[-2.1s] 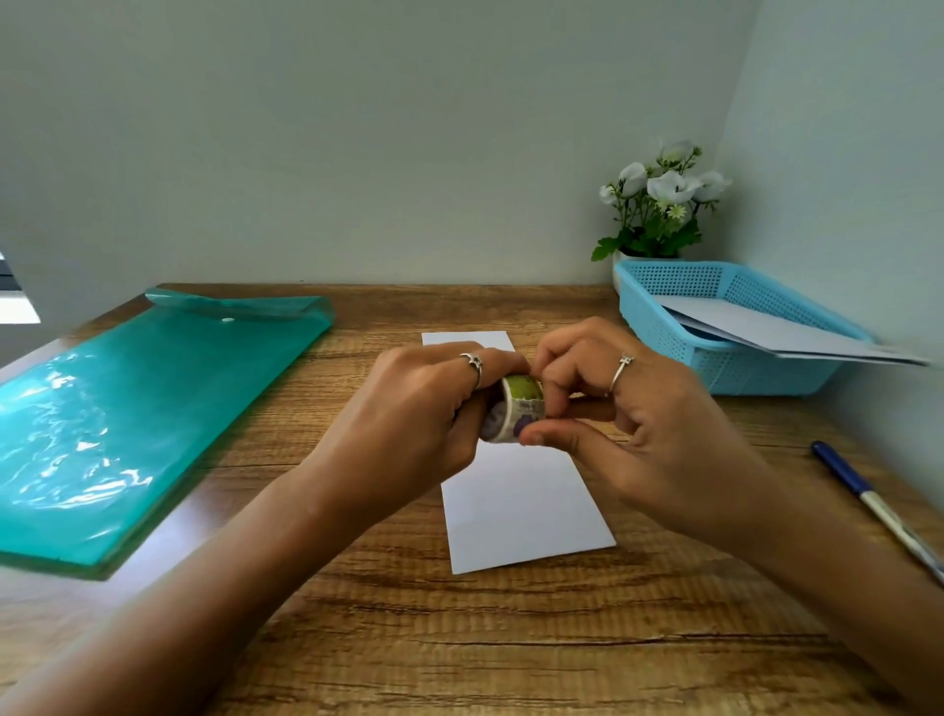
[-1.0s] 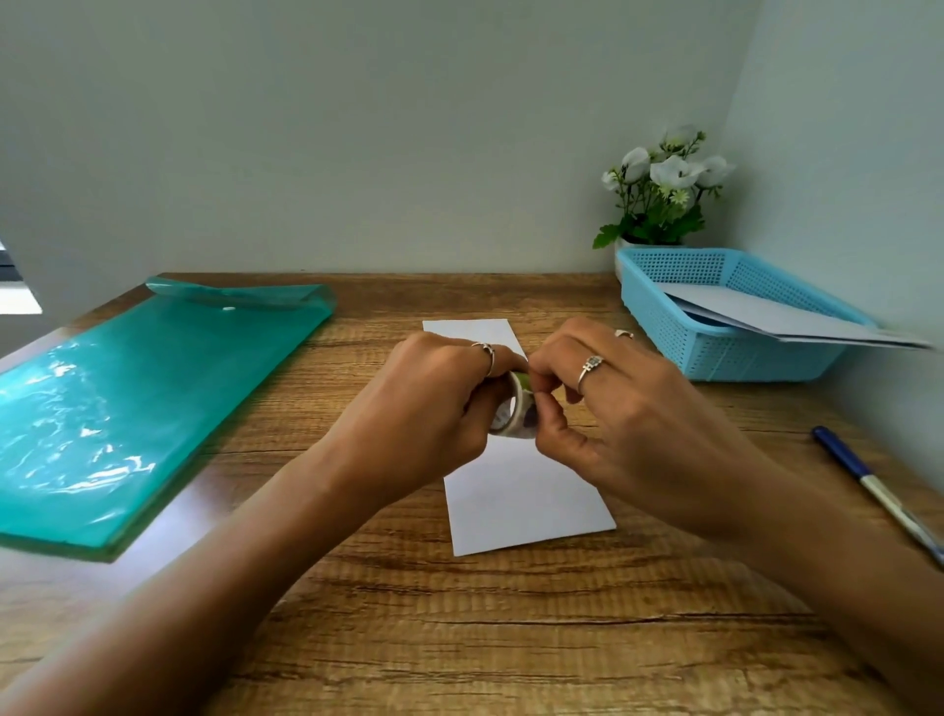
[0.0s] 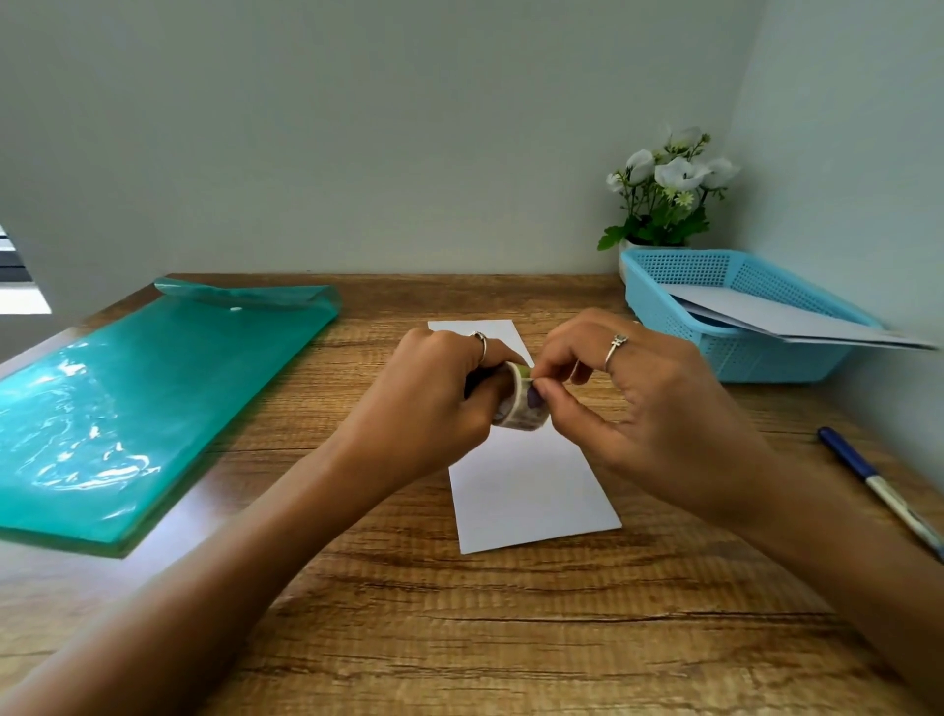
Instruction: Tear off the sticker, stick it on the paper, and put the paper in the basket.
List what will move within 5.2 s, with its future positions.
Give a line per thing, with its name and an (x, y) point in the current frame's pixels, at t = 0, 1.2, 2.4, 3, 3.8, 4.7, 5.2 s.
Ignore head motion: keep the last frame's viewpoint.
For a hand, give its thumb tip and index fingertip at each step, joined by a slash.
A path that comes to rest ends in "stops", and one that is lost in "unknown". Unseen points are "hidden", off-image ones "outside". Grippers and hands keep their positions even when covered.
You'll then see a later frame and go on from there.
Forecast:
roll of sticker tape: (521, 397) (500, 385) (613, 432) (825, 514) (805, 524) stops
purple stamp sticker: hidden (518, 389) (626, 313) (639, 328) (565, 502) stops
left hand: (499, 373)/(534, 376) (485, 371)/(506, 389) (597, 406)/(608, 421) (835, 484)/(793, 480) (532, 504)/(540, 402) (523, 505)/(536, 417) (525, 503)/(535, 418)
right hand: (539, 383)/(533, 377) (534, 414)/(522, 395) (611, 317)/(632, 309) (631, 335)/(637, 319) (550, 497)/(546, 496) (550, 510)/(548, 493) (543, 511)/(545, 494)

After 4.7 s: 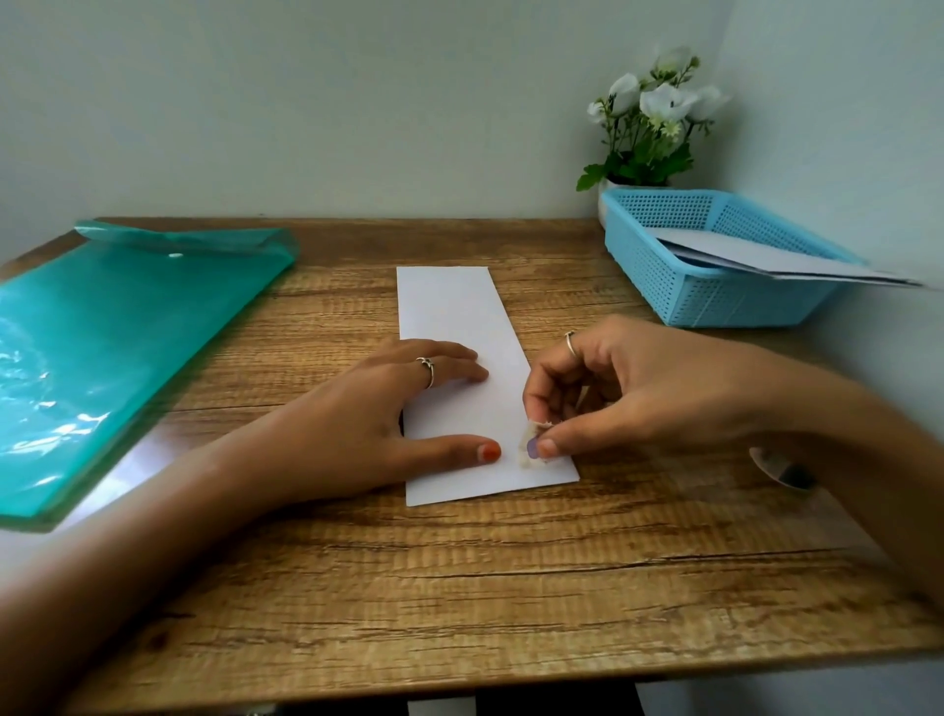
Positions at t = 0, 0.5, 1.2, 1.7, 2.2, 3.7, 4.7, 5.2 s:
purple stamp sticker: (534, 446) (536, 452) (535, 453) (534, 454) (534, 454) (534, 425) (921, 272) (929, 258)
white paper envelope: (466, 369) (466, 369) (466, 369) (466, 369) (466, 369) (472, 355) (766, 214) (790, 239)
left hand: (499, 457)/(513, 366) (501, 455)/(511, 366) (501, 457)/(508, 366) (499, 456)/(504, 366) (499, 453)/(504, 364) (501, 434)/(477, 315) (724, 175)/(703, 144) (791, 237)/(742, 205)
right hand: (527, 461)/(525, 443) (520, 463)/(523, 445) (520, 458)/(499, 400) (499, 429)/(525, 406) (518, 469)/(526, 408) (505, 374)/(504, 341) (868, 217)/(846, 183) (895, 222)/(874, 215)

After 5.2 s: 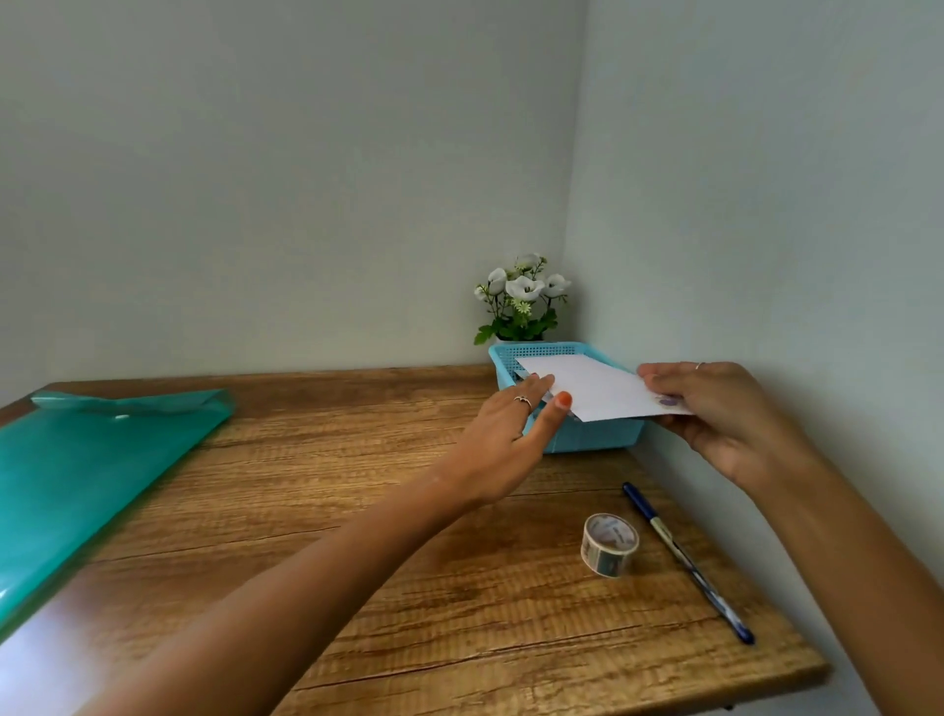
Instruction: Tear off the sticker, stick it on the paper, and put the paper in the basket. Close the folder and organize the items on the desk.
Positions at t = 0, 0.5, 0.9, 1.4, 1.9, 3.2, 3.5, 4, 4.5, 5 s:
purple stamp sticker: (668, 400) (625, 389) (624, 393) hidden hidden hidden hidden hidden hidden hidden
white paper envelope: (597, 387) (582, 388) (570, 392) stops
teal plastic folder: (81, 480) (81, 480) (81, 480) (81, 480) (81, 480) outside outside outside outside outside
left hand: (567, 394)/(554, 368) (566, 405)/(545, 381) (571, 406)/(544, 385) (548, 391)/(528, 365) (317, 414)/(304, 368) (131, 474)/(89, 440) (131, 472)/(85, 439) (133, 471)/(88, 440) (147, 473)/(91, 456) (440, 470)/(422, 432)
right hand: (641, 378)/(632, 373) (617, 368)/(618, 374) (622, 369)/(625, 373) (588, 345)/(591, 347) (273, 419)/(283, 423) (113, 420)/(109, 412) (109, 423)/(107, 417) (125, 429)/(108, 423) (168, 452)/(158, 432) (425, 397)/(427, 398)

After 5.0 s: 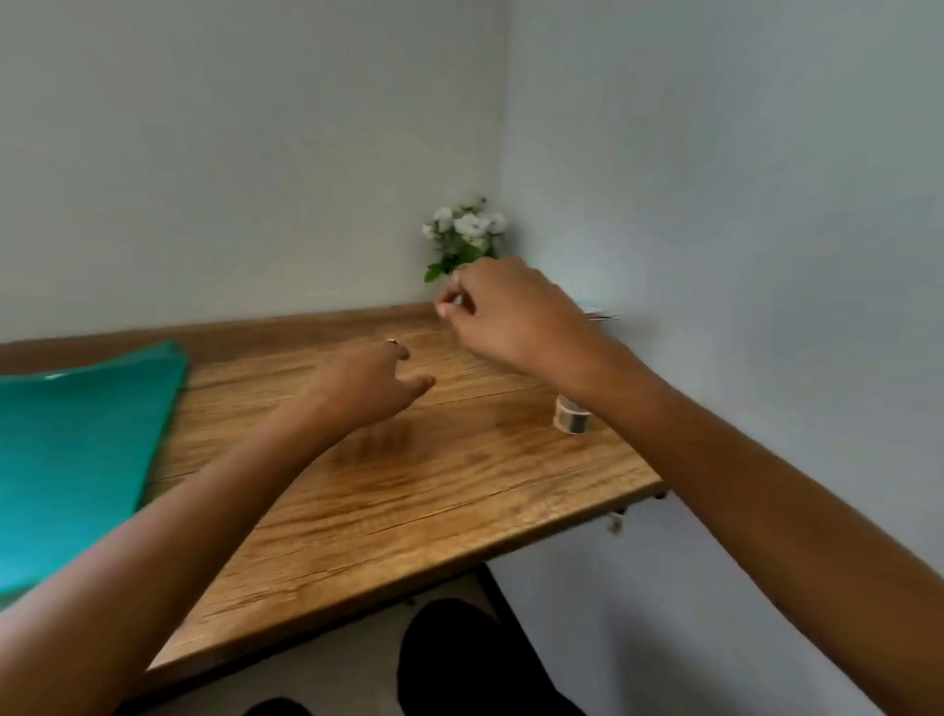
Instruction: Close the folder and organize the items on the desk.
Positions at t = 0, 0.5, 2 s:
roll of sticker tape: (572, 415) (579, 413) (389, 318)
blue-capped pen: hidden (605, 400) (426, 311)
left hand: (436, 375)/(409, 350) (596, 429)/(589, 388) (392, 316)/(389, 315)
right hand: (439, 302)/(433, 306) (602, 398)/(584, 389) (417, 316)/(418, 310)

